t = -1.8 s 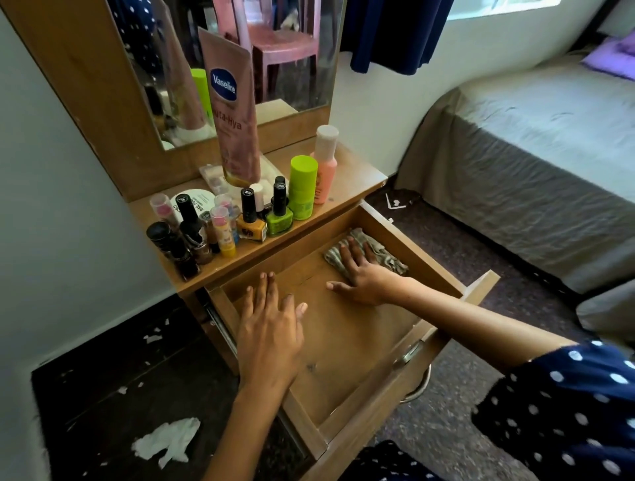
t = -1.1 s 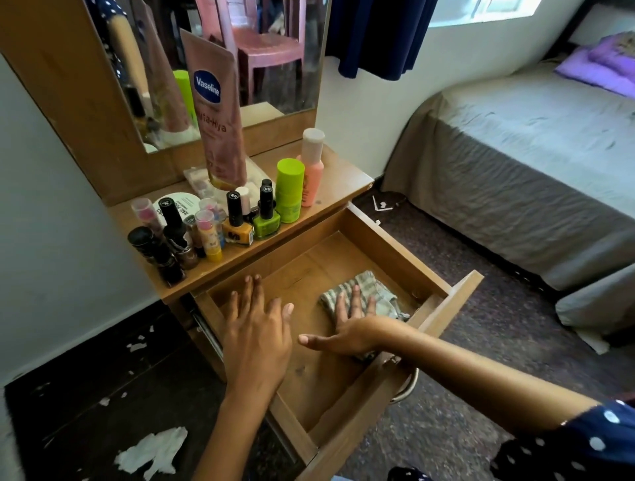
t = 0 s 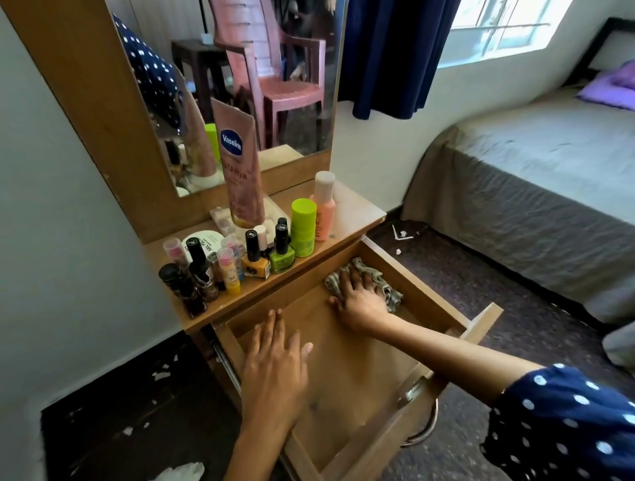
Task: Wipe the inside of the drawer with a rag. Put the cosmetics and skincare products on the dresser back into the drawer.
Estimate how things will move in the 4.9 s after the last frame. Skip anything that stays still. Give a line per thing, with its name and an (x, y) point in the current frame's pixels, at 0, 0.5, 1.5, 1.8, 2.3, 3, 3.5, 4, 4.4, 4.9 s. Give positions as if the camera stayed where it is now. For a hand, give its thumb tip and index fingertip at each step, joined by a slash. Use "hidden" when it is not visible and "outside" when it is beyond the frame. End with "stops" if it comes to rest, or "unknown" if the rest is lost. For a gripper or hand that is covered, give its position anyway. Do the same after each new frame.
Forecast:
striped rag: (365, 282) (361, 280) (353, 192) (368, 198) (357, 195) (345, 204) stops
small black nail polish: (192, 301) (192, 301) (192, 301) (192, 301) (192, 301) (192, 301) (192, 301) (188, 289) (197, 306) (272, 329)
left hand: (308, 337)/(302, 316) (312, 336)/(302, 314) (355, 275)/(339, 232) (350, 278)/(335, 237) (347, 279)/(334, 238) (335, 303)/(335, 283) (172, 310)/(150, 295) (195, 291)/(175, 270) (211, 308)/(199, 292) (249, 340)/(225, 298)
right hand: (330, 295)/(343, 268) (345, 289)/(344, 284) (369, 202)/(358, 190) (339, 209)/(335, 209) (331, 212)/(321, 198) (338, 285)/(331, 282) (275, 344)/(269, 337) (273, 354)/(267, 347) (266, 356)/(260, 330) (260, 350)/(263, 334)

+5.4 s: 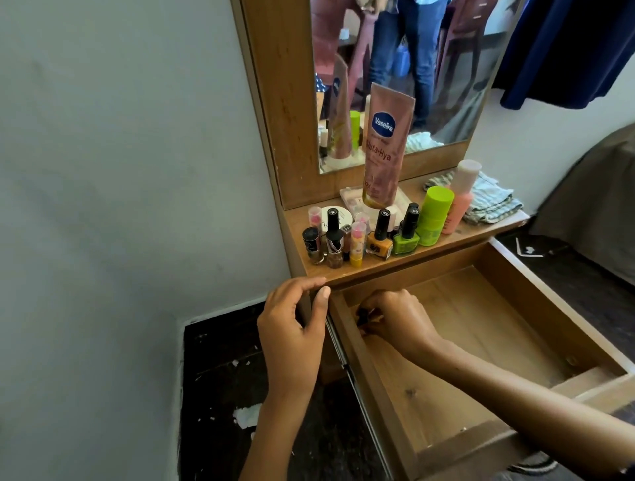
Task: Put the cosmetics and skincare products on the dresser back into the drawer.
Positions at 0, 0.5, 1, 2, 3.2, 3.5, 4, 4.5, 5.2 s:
nail polish with wide black cap: (314, 244) (314, 244) (313, 246) (372, 299) (377, 312) stops
brown glitter nail polish: (335, 249) (335, 249) (335, 249) (335, 249) (335, 249) (336, 246) (350, 269) (413, 291) (395, 305)
left hand: (326, 288)/(327, 279) (317, 256)/(300, 236) (320, 256)/(299, 237) (380, 309)/(369, 290) (340, 267)/(324, 244) (350, 250)/(333, 225) (367, 273)/(350, 260) (375, 287)/(366, 266) (351, 284)/(349, 273)
right hand: (363, 326)/(354, 312) (365, 326)/(353, 308) (385, 320)/(379, 301) (371, 306)/(363, 271) (383, 313)/(376, 284) (397, 307)/(389, 289) (384, 305)/(382, 277) (404, 304)/(404, 283) (392, 317)/(386, 297)

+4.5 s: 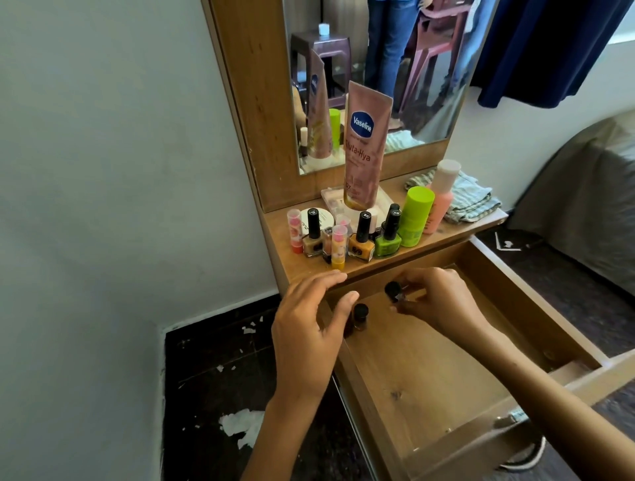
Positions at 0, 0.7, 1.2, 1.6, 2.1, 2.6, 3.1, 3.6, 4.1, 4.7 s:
brown glitter nail polish: (396, 294) (379, 307) stops
beige nail polish with tall black cap: (313, 235) (313, 235) (313, 235) (313, 235) (312, 226) (322, 272) (410, 293) (396, 301) stops
orange nail polish: (361, 243) (361, 243) (361, 243) (361, 243) (361, 243) (361, 243) (361, 243) (361, 243) (361, 243) (363, 230)
left hand: (356, 293)/(347, 271) (333, 290)/(330, 279) (321, 279)/(316, 265) (310, 235)/(302, 201) (311, 226)/(303, 207) (329, 264)/(315, 248) (348, 291)/(341, 259) (339, 293)/(341, 279) (341, 285)/(341, 273) (375, 232)/(360, 203)
right hand: (388, 306)/(387, 285) (376, 319)/(370, 299) (386, 309)/(376, 280) (364, 301)/(357, 294) (368, 299)/(362, 294) (350, 307)/(348, 280) (399, 301)/(405, 287) (393, 296)/(397, 285) (391, 299)/(395, 284) (398, 288)/(399, 281)

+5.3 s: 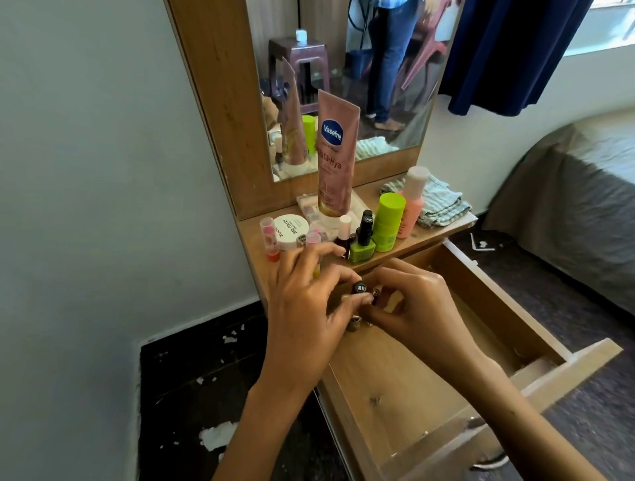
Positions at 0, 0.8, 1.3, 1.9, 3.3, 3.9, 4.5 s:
orange nail polish: (359, 294) (337, 343) (335, 340) (333, 339) (333, 338) hidden hidden
green nail polish: (362, 245) (362, 245) (362, 245) (360, 261) (353, 334) (363, 336) (365, 336)
dark nail polish with white cap: (343, 237) (343, 237) (343, 237) (343, 237) (343, 237) (343, 237) (349, 248)
left hand: (370, 291)/(355, 273) (310, 300)/(308, 286) (347, 350)/(342, 323) (346, 348)/(341, 327) (349, 341)/(346, 318) (368, 330)/(369, 318) (372, 338)/(374, 326)
right hand: (353, 304)/(354, 289) (335, 344)/(326, 325) (373, 262)/(375, 247) (358, 255)/(368, 234) (351, 327)/(350, 308) (358, 244)/(357, 225) (341, 243)/(348, 238)

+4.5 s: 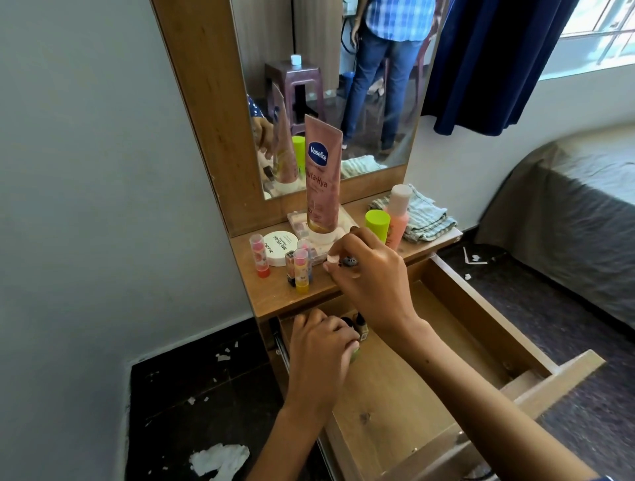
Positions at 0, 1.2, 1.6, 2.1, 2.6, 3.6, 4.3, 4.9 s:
dark nail polish with white cap: (332, 264) (369, 340) stops
black nail polish with white label: (350, 243) (350, 243) (350, 243) (350, 243) (353, 266) (384, 336) hidden hidden
left hand: (361, 352)/(363, 340) (358, 348)/(360, 335) (356, 342)/(358, 330) (357, 345)/(355, 327) (352, 346)/(350, 327) (346, 345)/(346, 329) (308, 280)/(285, 244) (309, 271)/(299, 253)
right hand: (328, 259)/(335, 253) (364, 336)/(362, 322) (363, 331)/(366, 312) (341, 258)/(340, 230) (353, 265)/(352, 255) (390, 330)/(384, 326) (341, 328)/(339, 325) (317, 305)/(325, 284)

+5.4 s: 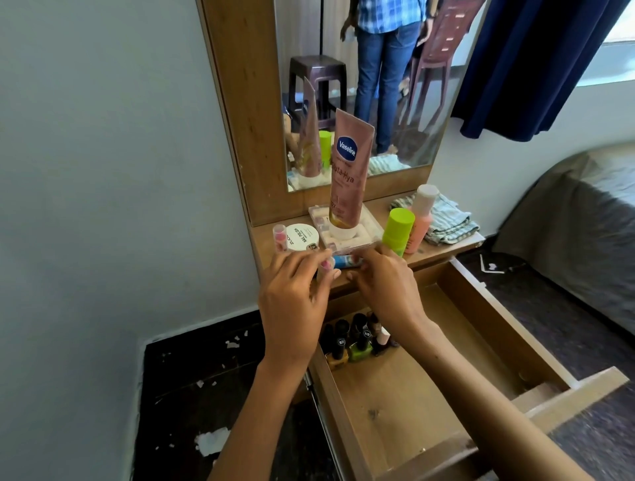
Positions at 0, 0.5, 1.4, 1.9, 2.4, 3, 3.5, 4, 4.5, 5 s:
blue lip balm with pale purple cap: (346, 261) (351, 277) (349, 373) stops
yellow lip balm with pink cap: (326, 266) (325, 317) (316, 314) (334, 323) (380, 358) (367, 371) stops
lipstick with clear cap and black base: (312, 260) (312, 260) (312, 260) (312, 260) (312, 260) (312, 260) (313, 260) (379, 315) (387, 357) (383, 363)
red lip balm with pink cap: (280, 237) (280, 237) (280, 237) (280, 237) (280, 237) (280, 237) (280, 237) (280, 237) (285, 250) (337, 276)
left hand: (335, 270)/(325, 250) (338, 320)/(326, 301) (324, 315)/(314, 295) (343, 321)/(329, 292) (339, 322)/(333, 300) (334, 321)/(333, 311) (328, 267)/(313, 238) (376, 311)/(365, 270) (301, 247)/(285, 219) (347, 284)/(341, 266)
right hand: (349, 272)/(353, 255) (355, 285)/(357, 272) (341, 372)/(336, 356) (345, 354)/(348, 318) (371, 364)/(374, 345) (367, 371)/(365, 357) (385, 337)/(377, 318) (373, 328)/(375, 313) (381, 360)/(376, 344) (378, 362)/(376, 349)

